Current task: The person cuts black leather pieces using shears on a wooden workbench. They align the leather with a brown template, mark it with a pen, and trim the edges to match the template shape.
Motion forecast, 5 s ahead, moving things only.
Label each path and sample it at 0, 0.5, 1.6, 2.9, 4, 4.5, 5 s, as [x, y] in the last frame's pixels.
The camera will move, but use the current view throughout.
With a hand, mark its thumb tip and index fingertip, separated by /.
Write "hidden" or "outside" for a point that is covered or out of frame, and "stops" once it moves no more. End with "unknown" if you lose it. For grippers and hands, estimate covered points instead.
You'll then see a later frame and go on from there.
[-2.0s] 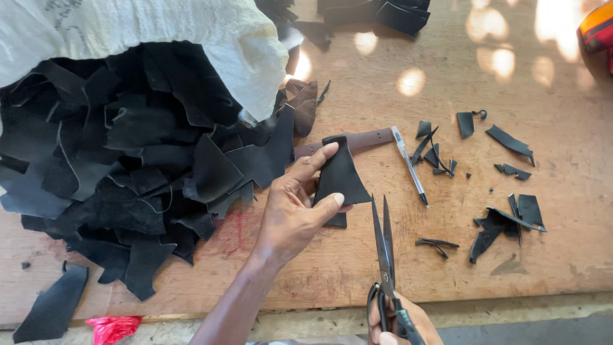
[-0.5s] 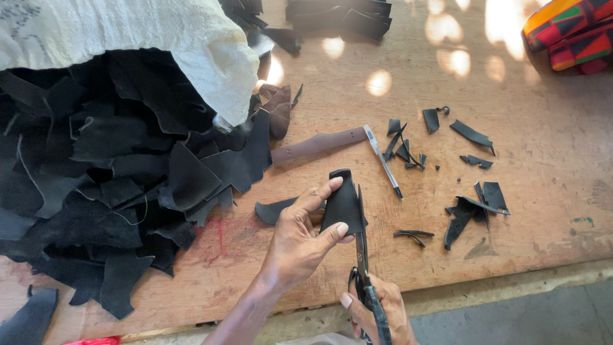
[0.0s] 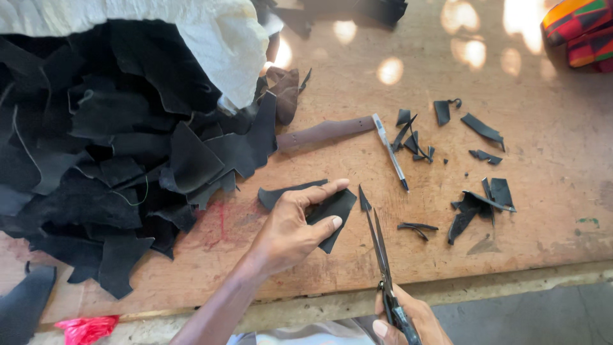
black-handled shears: [386, 278] [374, 286] [376, 285] [379, 287] [367, 276] stops
short black leather piece: [332, 213] [336, 243] [340, 227] [347, 223] [333, 185] [340, 192] [342, 195]
left hand: [339, 224]/[348, 186] [337, 254]/[345, 230] [352, 233]/[357, 219] [359, 224]/[357, 215] [340, 222]/[333, 198] [345, 229]/[339, 208] [347, 231]/[341, 209]
right hand: [374, 323]/[383, 315] [371, 331]/[377, 325] [362, 322]/[369, 311] [361, 317]/[372, 325] [358, 317]/[362, 315] stops

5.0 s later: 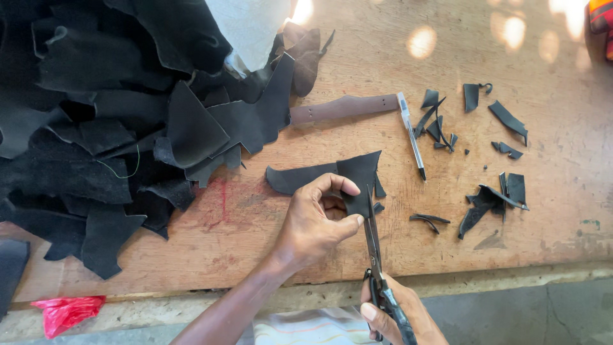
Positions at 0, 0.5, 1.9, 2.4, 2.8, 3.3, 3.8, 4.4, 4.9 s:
short black leather piece: [358, 180] [358, 178] [361, 181] [361, 183] [363, 185] [365, 189] [367, 199] stops
left hand: [360, 219]/[356, 196] [361, 213]/[357, 192] [364, 216]/[360, 190] [362, 217]/[360, 193] [362, 219]/[361, 193] [359, 217]/[361, 187] stops
right hand: [364, 306]/[368, 306] [360, 302]/[367, 301] [364, 306]/[372, 311] [362, 306]/[372, 311] [360, 307]/[372, 315] [356, 310]/[367, 316] [361, 307]/[366, 310] [360, 309]/[366, 316] [363, 319]/[369, 321]

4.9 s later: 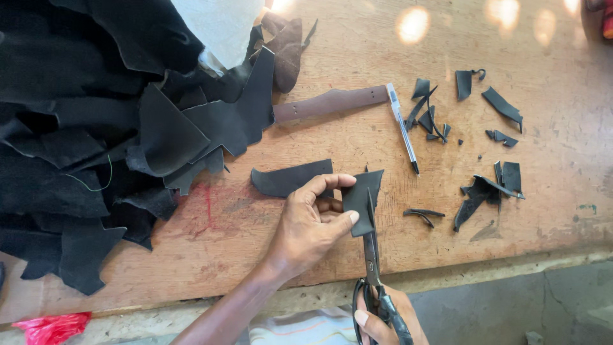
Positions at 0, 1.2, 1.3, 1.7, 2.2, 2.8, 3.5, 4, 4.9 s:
black-handled shears: [372, 268] [372, 263] [373, 264] [375, 268] [373, 267] [370, 264] [401, 262] [403, 183] [458, 214]
short black leather piece: [360, 201] [362, 208] [363, 211] [369, 223] [370, 221] [368, 218] [378, 223] [375, 223] [364, 243]
tapered black leather offcut: hidden hidden hidden hidden hidden hidden [385, 204] [384, 197] [452, 205]
left hand: [355, 217]/[353, 184] [362, 226]/[359, 187] [363, 226]/[361, 187] [362, 211]/[366, 210] [357, 205]/[364, 209] [356, 204]/[363, 208] [364, 217]/[366, 205] [327, 218]/[321, 215] [271, 168]/[262, 160]
right hand: [360, 317]/[366, 318] [359, 305]/[364, 310] [359, 308]/[367, 314] [364, 309]/[364, 313] [358, 306]/[363, 309] [356, 305]/[363, 312] [370, 289]/[380, 296] [368, 215]/[400, 214] [423, 228]/[433, 228]

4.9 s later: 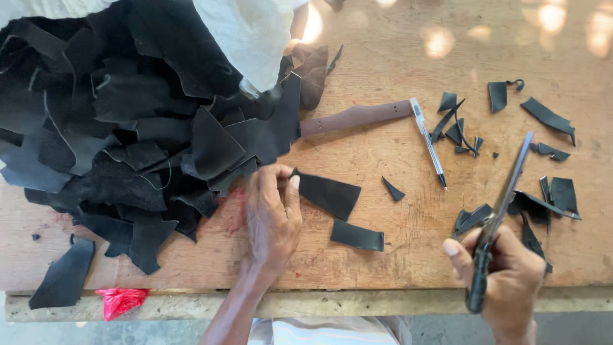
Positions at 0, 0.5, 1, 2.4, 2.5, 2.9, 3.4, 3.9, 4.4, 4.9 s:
black-handled shears: [490, 230] [407, 282] [410, 274] [415, 277] [414, 275] [413, 275] [414, 277] [417, 280] stops
black leather piece with curved tip: [328, 194] [346, 166] [370, 186] [376, 192] [376, 192] [380, 192] [381, 194] [383, 195] stops
left hand: [298, 177]/[290, 171] [349, 175]/[319, 112] [374, 195]/[365, 172] [394, 216]/[395, 211] [396, 214]/[396, 211] [397, 215]/[392, 213] [399, 220]/[395, 211] [399, 220]/[394, 215] [402, 222]/[398, 218] [405, 223]/[397, 217]
right hand: [451, 244]/[464, 245] [400, 332]/[400, 315] [395, 321]/[400, 315] [401, 312]/[404, 321] [400, 310]/[404, 321] [401, 311]/[401, 319] [400, 313]/[401, 319] [422, 325]/[400, 317] [403, 323]/[399, 319] [398, 318]/[402, 322]

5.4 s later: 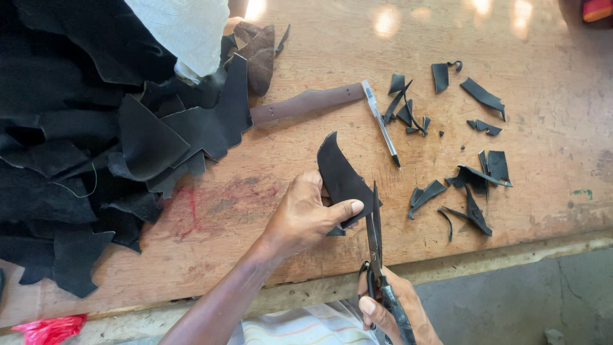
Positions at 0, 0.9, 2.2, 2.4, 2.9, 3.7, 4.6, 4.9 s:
black-handled shears: [375, 259] [377, 259] [382, 277] [388, 280] [385, 274] [379, 263] [376, 259] [376, 258]
black leather piece with curved tip: [343, 179] [344, 179] [344, 160] [344, 160] [340, 161] [356, 183] stops
left hand: [361, 205]/[355, 200] [362, 206]/[357, 202] [351, 189]/[349, 155] [352, 187]/[349, 155] [349, 189]/[348, 159] [360, 208]/[357, 185] [358, 206]/[353, 181] [357, 205]/[351, 183]
right hand: [363, 296]/[365, 297] [360, 294]/[367, 301] [382, 314]/[372, 312] [392, 319]/[381, 322] [393, 319]/[378, 315] [378, 307]/[370, 301] [375, 298]/[361, 296] [374, 301]/[363, 296]

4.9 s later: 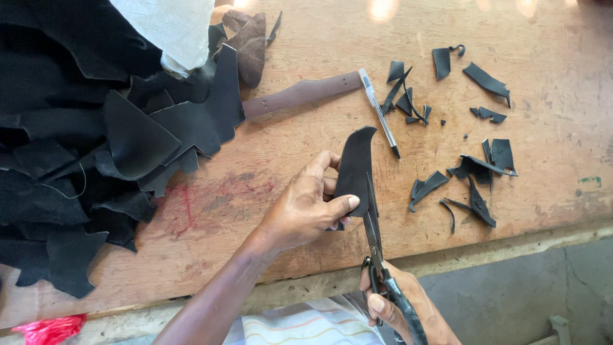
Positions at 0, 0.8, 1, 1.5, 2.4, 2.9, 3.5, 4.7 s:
left hand: [356, 198]/[350, 176] [356, 198]/[352, 176] [357, 198]/[352, 177] [358, 193]/[355, 178] [355, 192]/[354, 175] [358, 194]/[360, 178] [364, 195]/[370, 200] [360, 195]/[368, 202]
right hand: [374, 297]/[364, 291] [369, 292]/[370, 294] [369, 292]/[371, 296] [361, 287]/[368, 296] [351, 287]/[364, 295] [351, 291]/[363, 300] [363, 283]/[361, 285] [352, 281]/[363, 289]

